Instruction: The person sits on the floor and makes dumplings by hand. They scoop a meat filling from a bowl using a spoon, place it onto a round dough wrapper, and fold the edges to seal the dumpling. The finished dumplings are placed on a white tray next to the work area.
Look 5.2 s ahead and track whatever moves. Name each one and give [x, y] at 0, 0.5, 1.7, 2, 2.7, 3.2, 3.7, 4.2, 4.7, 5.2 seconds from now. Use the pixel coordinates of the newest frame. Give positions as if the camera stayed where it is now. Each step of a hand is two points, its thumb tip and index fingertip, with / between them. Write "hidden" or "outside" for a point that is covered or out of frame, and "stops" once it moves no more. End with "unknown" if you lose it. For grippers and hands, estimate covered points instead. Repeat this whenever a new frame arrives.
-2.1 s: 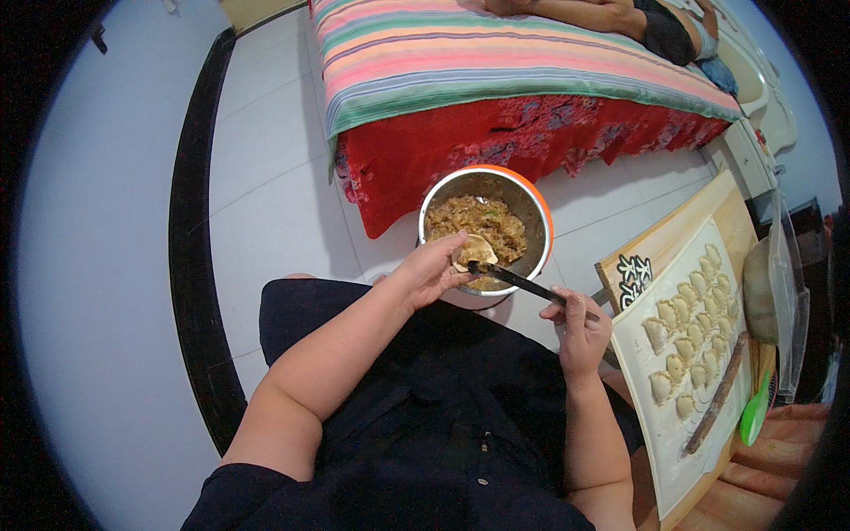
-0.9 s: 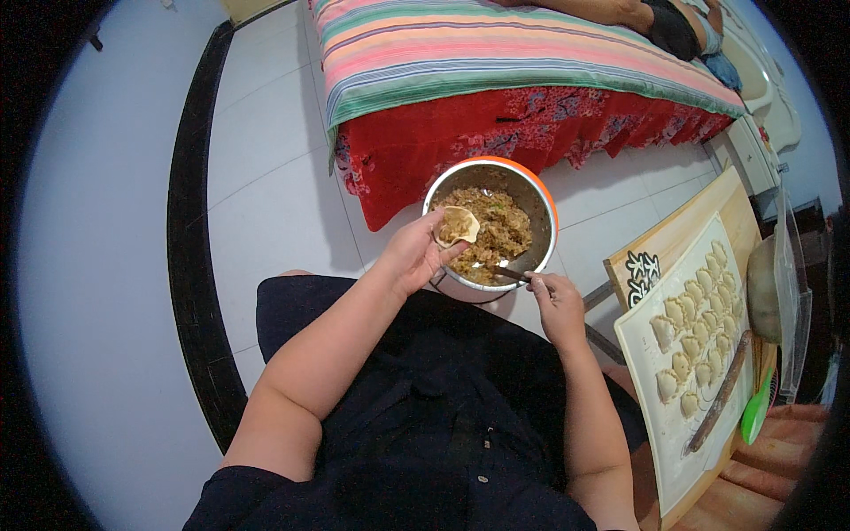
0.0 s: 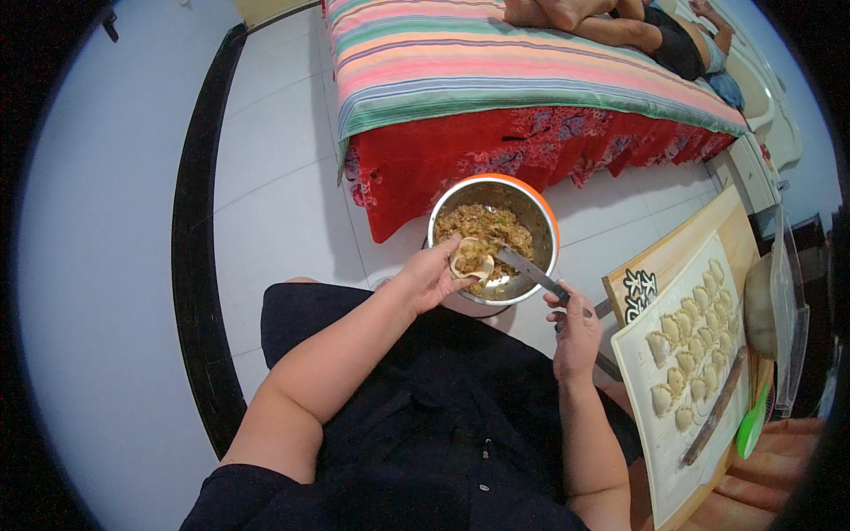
flat metal filling spatula: [537, 275] [534, 277] [520, 284] [527, 277] [529, 298] [545, 298] [560, 297] stops
dumpling wrapper with meat filling: [471, 259] [475, 260] [477, 267] [474, 263] [502, 281] [540, 312] [551, 327] [548, 319] [556, 316] [560, 317]
left hand: [453, 234]/[472, 240] [457, 234]/[477, 240] [466, 237]/[485, 248] [457, 232]/[479, 244] [483, 248]/[508, 260] [542, 315]/[558, 303] [555, 315]/[564, 307] [548, 340]/[561, 296] [553, 331]/[565, 288] [556, 333]/[568, 289]
right hand: [575, 294]/[558, 283] [561, 308]/[553, 294] [567, 306]/[561, 295] [577, 302]/[569, 293] [533, 323]/[542, 300] [555, 339]/[556, 326] [566, 335]/[574, 324] [571, 332]/[580, 317] [573, 335]/[577, 321] [581, 334]/[590, 322]

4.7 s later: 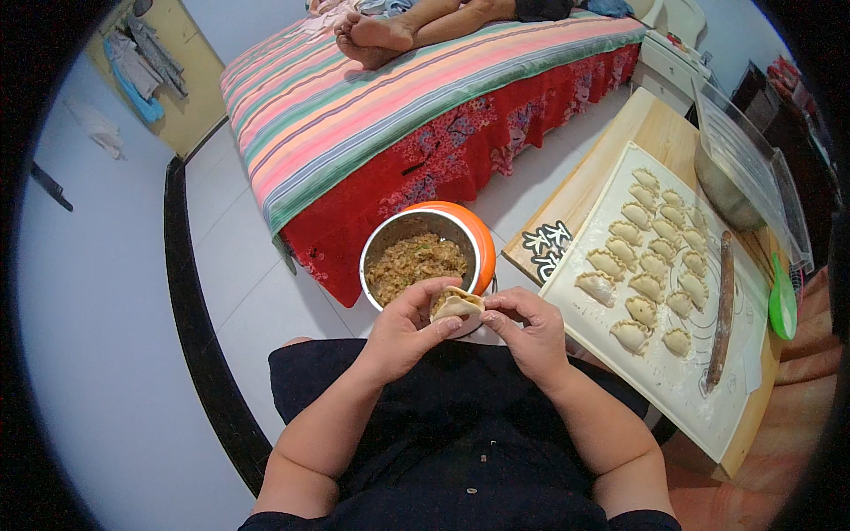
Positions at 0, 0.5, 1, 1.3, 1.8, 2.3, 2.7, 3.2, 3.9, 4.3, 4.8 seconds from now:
dumpling wrapper with meat filling: [458, 308] [458, 307] [459, 316] [462, 316] [460, 319] [462, 325] [463, 326] [465, 324] [477, 306] [466, 310] [471, 316]
left hand: [458, 322]/[457, 281] [459, 323]/[458, 280] [462, 331]/[465, 293] [464, 333]/[467, 295] [467, 337]/[467, 299] [467, 345]/[469, 312] [471, 345]/[470, 317] [471, 343]/[469, 318] [476, 329]/[477, 290] [477, 327]/[482, 298] [480, 337]/[486, 306]

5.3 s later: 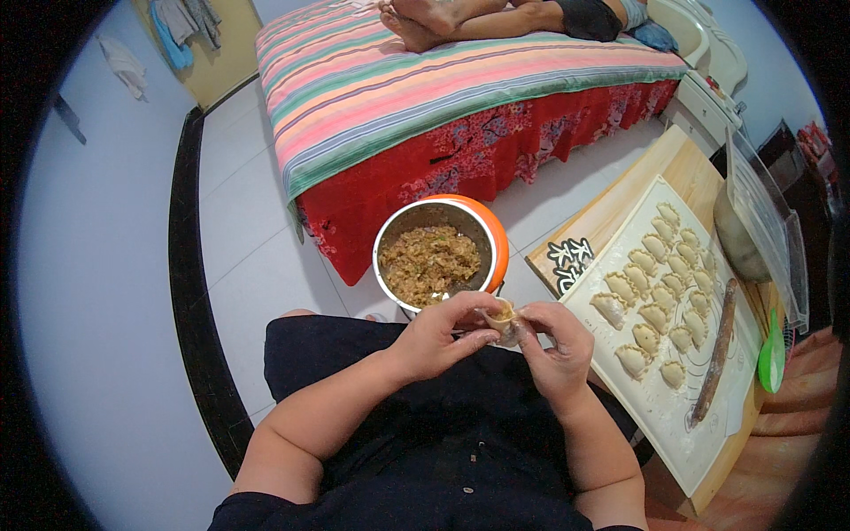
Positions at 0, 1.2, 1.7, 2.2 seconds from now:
dumpling wrapper with meat filling: [502, 320] [492, 308] [489, 305] [502, 292]
left hand: [492, 336]/[501, 301] [484, 315]/[487, 294] [481, 316]/[482, 291] [490, 305]/[494, 270]
right hand: [516, 327]/[522, 313] [531, 328]/[517, 302] [502, 316]/[502, 297] [514, 299]/[517, 283]

